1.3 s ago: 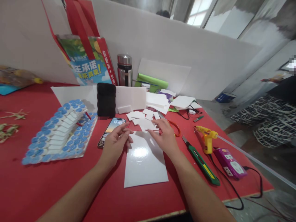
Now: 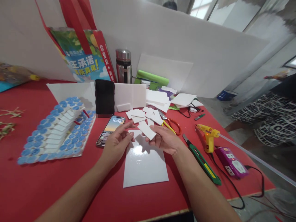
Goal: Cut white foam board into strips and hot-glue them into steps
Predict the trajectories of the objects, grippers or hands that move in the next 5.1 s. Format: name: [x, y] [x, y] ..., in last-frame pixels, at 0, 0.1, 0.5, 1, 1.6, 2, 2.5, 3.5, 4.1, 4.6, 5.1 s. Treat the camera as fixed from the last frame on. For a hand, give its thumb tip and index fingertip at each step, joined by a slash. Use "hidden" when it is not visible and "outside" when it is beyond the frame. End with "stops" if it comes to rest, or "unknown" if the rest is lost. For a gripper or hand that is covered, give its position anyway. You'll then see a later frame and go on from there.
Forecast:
small white foam strip: [147, 130] [144, 133] [138, 135] [139, 132] [138, 135] [138, 134] [138, 133] [142, 133] [142, 132] [143, 129] [155, 122]
large white foam board sheet: [145, 160] [145, 160] [145, 160] [145, 160] [145, 160] [145, 160] [145, 160] [147, 157] [147, 153] stops
left hand: [135, 132]/[135, 122] [135, 132]/[135, 122] [134, 132]/[134, 127] [133, 128]/[133, 124] [134, 134]/[134, 127] [126, 127]/[127, 122] [132, 132]/[131, 125] [135, 188]/[132, 165] [133, 165]/[132, 151] [126, 126]/[128, 123] [130, 134]/[133, 131]
right hand: [148, 125]/[146, 130] [145, 128]/[145, 134] [143, 131]/[142, 134] [144, 134]/[142, 130] [143, 141]/[140, 131] [143, 139]/[142, 132] [144, 139]/[143, 126] [147, 138]/[148, 133] [146, 139]/[149, 133] [146, 135]/[150, 131] [158, 127]/[159, 124]

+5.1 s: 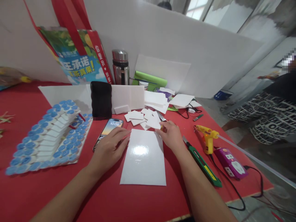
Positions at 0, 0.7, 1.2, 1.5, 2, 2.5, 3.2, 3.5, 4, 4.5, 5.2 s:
small white foam strip: [154, 124] [151, 117] hidden hidden hidden hidden hidden hidden hidden hidden hidden
small white foam strip: hidden hidden hidden hidden [133, 120] [136, 128] [138, 132] [139, 132] [129, 137] [130, 137] [133, 138]
left hand: [128, 138]/[132, 134] [129, 140]/[133, 137] [126, 138]/[130, 135] [126, 138]/[130, 136] [123, 136]/[128, 133] [126, 133]/[126, 125] [131, 135]/[131, 134] [126, 131]/[125, 135] [129, 132]/[124, 137] [130, 134]/[125, 139] [131, 134]/[128, 135]
right hand: [157, 129]/[158, 126] [152, 114]/[149, 108] [138, 123]/[137, 119] [137, 122]/[136, 124] [136, 120]/[134, 123] [141, 124]/[143, 128] [142, 131]/[146, 134] [144, 131]/[148, 134] [130, 140]/[139, 144] [135, 138]/[139, 144] unknown

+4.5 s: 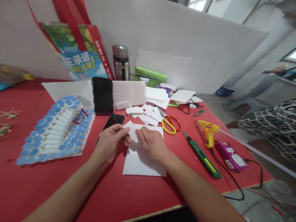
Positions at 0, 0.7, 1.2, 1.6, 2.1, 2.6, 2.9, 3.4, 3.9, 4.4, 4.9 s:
small white foam strip: [131, 131] [134, 131] [132, 136] [136, 142] [138, 143] [140, 148] [136, 143] [126, 132] [146, 160] [141, 143] [116, 124]
yellow hot glue gun: [208, 129] [208, 129] [210, 128] [207, 127] [236, 162] [213, 144] [203, 129] [172, 115] [164, 121] [171, 118] [168, 119]
green utility knife: [203, 155] [203, 155] [203, 155] [203, 155] [198, 149] [192, 133] [186, 123] [193, 134] stops
left hand: [131, 128]/[127, 133] [132, 127]/[129, 129] [134, 129]/[133, 128] [139, 136]/[139, 133] [140, 136]/[140, 133] [145, 140]/[144, 139] [139, 135]/[140, 132] [129, 126]/[133, 123] [148, 183]/[151, 152] [145, 154]/[145, 136] [113, 117]/[124, 119]

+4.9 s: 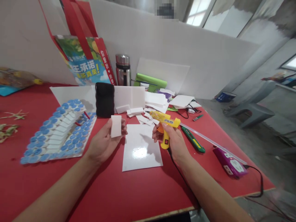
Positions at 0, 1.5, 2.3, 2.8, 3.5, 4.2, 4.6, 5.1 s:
small white foam strip: [116, 126] [127, 134] [127, 134] [127, 132] [124, 129] [120, 125] [125, 130] [126, 131]
yellow hot glue gun: [165, 121] [154, 130] [154, 130] [152, 132] [147, 137] [144, 140] [157, 129] [156, 129]
left hand: [114, 119]/[124, 121] [125, 130]/[133, 131] [125, 130]/[133, 131] [125, 129]/[131, 132] [123, 127]/[130, 125] [118, 123]/[123, 121] [123, 127]/[130, 125] [124, 129]/[131, 127]
right hand: [161, 121]/[157, 127] [153, 131]/[149, 148] [151, 132]/[150, 149] [148, 135]/[149, 151] [143, 142]/[147, 158] [139, 146]/[145, 161] [154, 132]/[146, 139] [152, 132]/[152, 147]

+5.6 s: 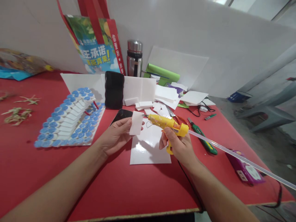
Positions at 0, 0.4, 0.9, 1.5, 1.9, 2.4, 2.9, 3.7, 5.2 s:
small white foam strip: [136, 123] [136, 122] [134, 120] [132, 119] [131, 118] [130, 117] [129, 116] [138, 126] [136, 122]
yellow hot glue gun: [168, 125] [167, 126] [164, 128] [161, 130] [160, 131] [158, 132] [162, 133] [168, 128] [163, 131]
left hand: [134, 121]/[140, 119] [133, 121]/[138, 118] [131, 118]/[136, 117] [131, 116]/[133, 116] [129, 116]/[132, 114] [127, 114]/[129, 112] [127, 114]/[129, 112] [138, 124]/[142, 122] [134, 121]/[138, 118]
right hand: [164, 128]/[165, 144] [161, 130]/[164, 146] [157, 133]/[156, 146] [155, 135]/[159, 151] [154, 137]/[152, 146] [152, 138]/[150, 146] [156, 139]/[152, 148] [163, 131]/[159, 144] [157, 134]/[156, 148]

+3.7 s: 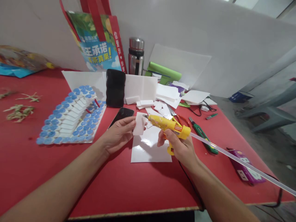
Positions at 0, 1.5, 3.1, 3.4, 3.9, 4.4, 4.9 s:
small white foam strip: [140, 124] [137, 121] [132, 116] [136, 119] [138, 120] [145, 132] [147, 141]
yellow hot glue gun: [170, 126] [165, 129] [193, 138] [213, 144] [212, 140] [212, 145] [213, 148]
left hand: [139, 122]/[143, 120] [136, 119]/[139, 116] [130, 113]/[134, 110] [134, 116]/[138, 114] [137, 119]/[139, 115] [146, 134]/[147, 128] [152, 149]/[151, 142]
right hand: [164, 130]/[160, 142] [158, 133]/[157, 146] [185, 140]/[178, 144] [206, 144]/[200, 147] [208, 140]/[202, 138] [205, 148]/[208, 154] [199, 182]/[198, 171]

